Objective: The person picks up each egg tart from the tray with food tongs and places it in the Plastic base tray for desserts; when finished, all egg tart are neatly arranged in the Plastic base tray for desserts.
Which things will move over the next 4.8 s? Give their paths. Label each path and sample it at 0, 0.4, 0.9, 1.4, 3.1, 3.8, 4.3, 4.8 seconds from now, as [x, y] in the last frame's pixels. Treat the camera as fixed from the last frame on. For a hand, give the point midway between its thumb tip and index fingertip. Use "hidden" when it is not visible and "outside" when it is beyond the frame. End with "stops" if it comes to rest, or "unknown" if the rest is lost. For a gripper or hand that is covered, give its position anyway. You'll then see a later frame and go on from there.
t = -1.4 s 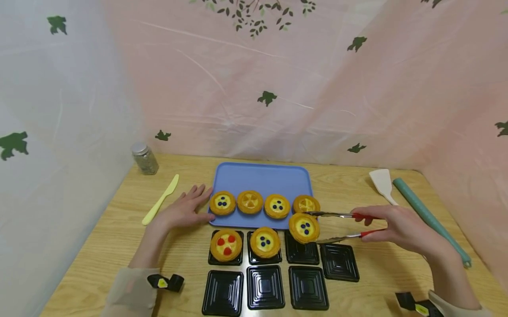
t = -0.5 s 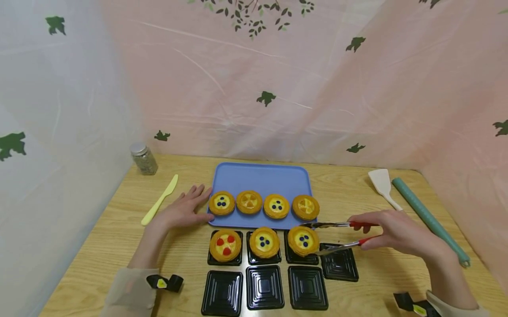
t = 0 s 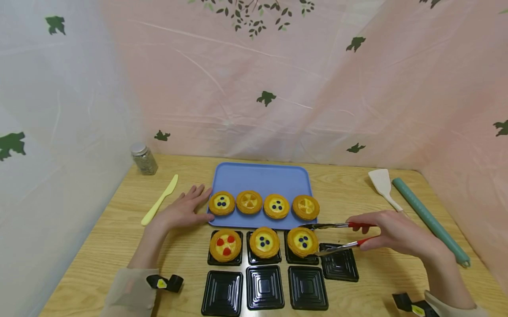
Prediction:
metal food tongs with red handles: [348, 236] [348, 236] [347, 236] [348, 236] [347, 236] [340, 221] [286, 187] [256, 191]
right hand: [352, 236] [351, 235] [352, 235] [352, 235] [352, 236] [347, 222] [293, 190] [266, 193]

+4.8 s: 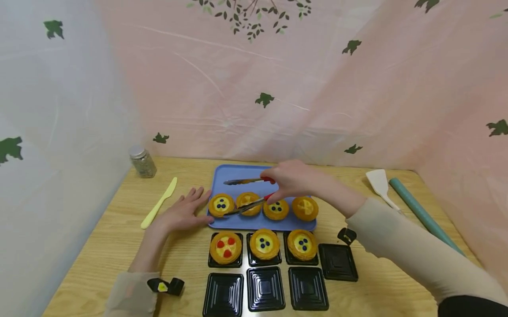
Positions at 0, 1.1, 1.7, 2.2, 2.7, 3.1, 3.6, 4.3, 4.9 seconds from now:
metal food tongs with red handles: [256, 192] [250, 196] [249, 196] [250, 196] [258, 186] [288, 182] [340, 193] [384, 222] [387, 238]
egg tart with three blueberries: [221, 206] [221, 206] [221, 206] [222, 205] [227, 195] [251, 188] [297, 200] [338, 231] [344, 252]
right hand: [266, 194] [261, 198] [262, 198] [262, 198] [270, 189] [300, 186] [350, 199] [395, 223] [398, 239]

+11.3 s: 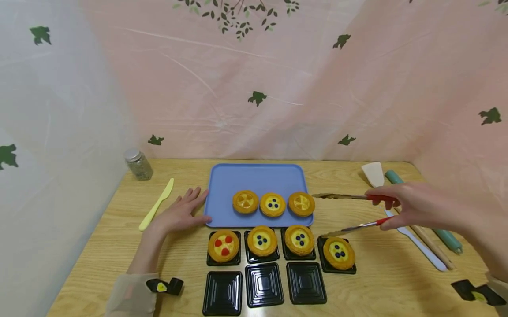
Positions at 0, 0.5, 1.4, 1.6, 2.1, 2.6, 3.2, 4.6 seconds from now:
metal food tongs with red handles: [365, 211] [293, 194] [272, 197] [272, 197] [272, 197] [272, 197] [274, 194] [266, 256]
egg tart with orange fruit wedges: [245, 202] [245, 202] [245, 202] [245, 202] [246, 202] [245, 202] [246, 198] [225, 268]
right hand: [370, 214] [304, 196] [281, 198] [281, 198] [281, 198] [281, 199] [285, 198] [276, 257]

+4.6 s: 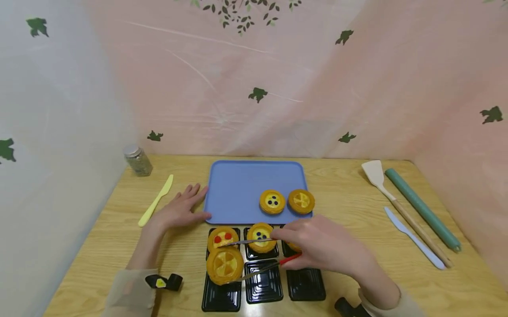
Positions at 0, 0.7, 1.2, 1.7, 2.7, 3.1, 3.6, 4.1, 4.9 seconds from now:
metal food tongs with red handles: [266, 254] [260, 269] [260, 270] [260, 271] [261, 271] [260, 271] [260, 271] [274, 247] [302, 203]
egg tart with orange fruit wedges: [225, 265] [224, 283] stops
right hand: [276, 255] [273, 270] [270, 271] [269, 272] [269, 272] [268, 271] [269, 271] [279, 249] [314, 211]

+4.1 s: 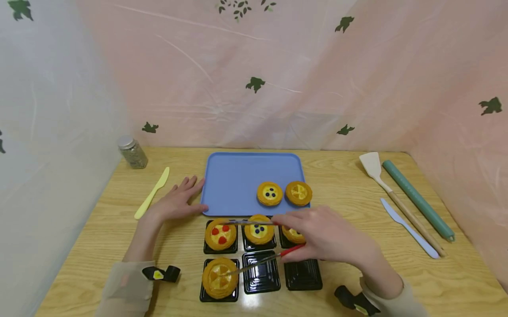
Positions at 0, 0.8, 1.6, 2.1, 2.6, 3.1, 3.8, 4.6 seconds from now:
metal food tongs with red handles: [271, 240] [300, 195] [298, 196] [297, 196] [297, 196] [297, 195] [297, 194] [302, 237]
egg tart with three blueberries: [270, 194] [270, 194] [270, 194] [270, 194] [270, 194] [270, 194] [269, 192] [260, 244]
right hand: [277, 241] [312, 203] [309, 205] [309, 205] [309, 204] [309, 204] [310, 202] [313, 238]

